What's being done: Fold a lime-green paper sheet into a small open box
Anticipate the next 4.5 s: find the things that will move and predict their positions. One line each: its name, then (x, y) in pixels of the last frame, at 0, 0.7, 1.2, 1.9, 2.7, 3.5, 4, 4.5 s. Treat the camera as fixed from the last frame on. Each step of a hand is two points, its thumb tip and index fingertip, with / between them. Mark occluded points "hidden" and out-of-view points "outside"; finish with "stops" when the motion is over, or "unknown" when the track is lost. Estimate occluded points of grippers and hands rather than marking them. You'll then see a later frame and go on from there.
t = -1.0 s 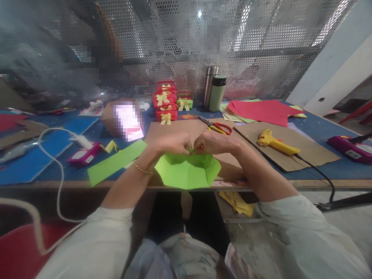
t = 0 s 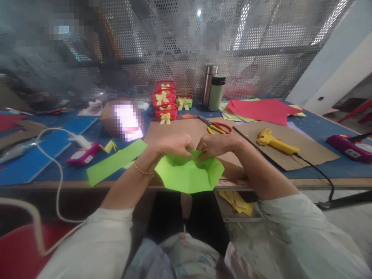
lime-green folded paper box: (189, 172) (189, 172) (190, 169) (188, 168) (189, 129) (191, 130) (194, 128) (196, 126)
left hand: (188, 158)/(181, 152) (192, 156)/(182, 152) (194, 154)/(183, 150) (189, 154)/(181, 149) (182, 130)/(183, 132) (186, 131)/(185, 134) unknown
right hand: (201, 160)/(207, 160) (199, 157)/(208, 157) (199, 156)/(210, 155) (200, 155)/(213, 153) (212, 105)/(211, 121) (216, 109)/(214, 122) (228, 102)/(223, 116) (207, 114)/(208, 120)

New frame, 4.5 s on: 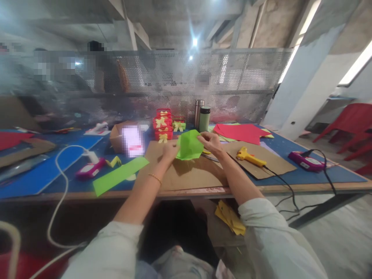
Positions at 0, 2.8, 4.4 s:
yellow hot glue gun: (250, 158) (247, 155) (202, 140)
right hand: (197, 136)/(198, 141) (247, 160)/(248, 160) (198, 146)/(201, 152)

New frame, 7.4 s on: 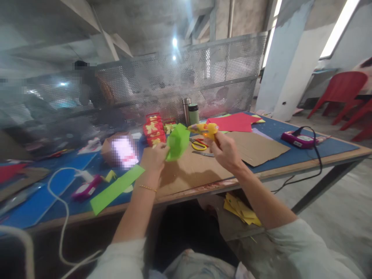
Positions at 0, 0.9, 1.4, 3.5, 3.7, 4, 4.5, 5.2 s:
lime-green folded paper box: (178, 142) (184, 160) (187, 171) (184, 163) (183, 165) (182, 166) (184, 168) (174, 153)
yellow hot glue gun: (209, 131) (243, 147) stops
right hand: (207, 139)/(209, 144) (201, 139)/(198, 138) (188, 154)/(184, 154) (183, 149)/(189, 153) (183, 150)/(185, 153) (180, 150)/(185, 154) (191, 155)/(185, 157) (179, 131)/(182, 138)

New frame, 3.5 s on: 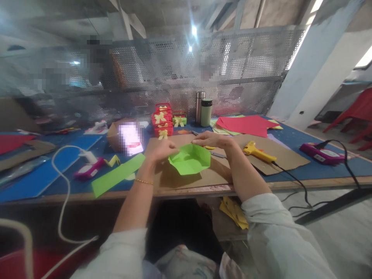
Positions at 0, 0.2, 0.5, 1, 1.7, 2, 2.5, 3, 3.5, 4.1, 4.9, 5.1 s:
lime-green folded paper box: (189, 159) (188, 160) (188, 161) (189, 163) (181, 147) (181, 143) (176, 143) (176, 143) (175, 143) (177, 141) (186, 139) (189, 134)
right hand: (192, 144)/(197, 149) (191, 144)/(193, 148) (188, 145)/(192, 149) (199, 151)/(192, 153) (191, 123)/(191, 132) (186, 128)/(185, 136) (180, 139)/(183, 134) (185, 137)/(183, 141) (182, 137)/(183, 142) (188, 134)/(187, 140) (192, 127)/(189, 130) (201, 121)/(198, 123)

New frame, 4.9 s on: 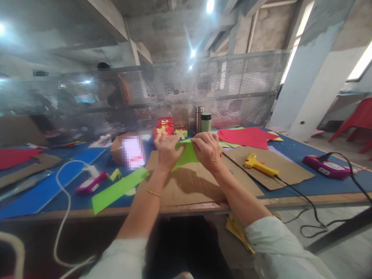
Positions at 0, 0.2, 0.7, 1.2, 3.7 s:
lime-green folded paper box: (187, 153) (190, 147) (188, 150) (197, 151) (188, 143)
left hand: (183, 144)/(183, 134) (179, 141)/(173, 127) (173, 143)/(177, 136) (191, 150)/(193, 140) (170, 132)/(178, 135)
right hand: (193, 141)/(190, 143) (202, 135)/(198, 137) (198, 140)/(197, 142) (198, 140)/(196, 140) (198, 152)/(200, 154)

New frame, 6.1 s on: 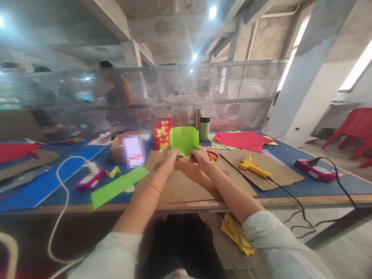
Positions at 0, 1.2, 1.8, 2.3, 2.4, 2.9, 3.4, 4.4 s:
lime-green folded paper box: (184, 141) (180, 145) (192, 170) (194, 174) (194, 172) (194, 171) (194, 173) (192, 170)
left hand: (182, 149)/(178, 147) (171, 142)/(170, 143) (189, 158)/(187, 160) (191, 157)/(186, 161) (191, 157)/(186, 160) (191, 157)/(189, 159) (191, 155)/(192, 157) (187, 153)/(189, 154)
right hand: (189, 153)/(190, 149) (185, 147)/(188, 147) (192, 145)/(195, 152) (187, 155)/(195, 158) (188, 153)/(193, 156) (190, 146)/(194, 150) (188, 152)/(189, 153) (190, 146)/(190, 151)

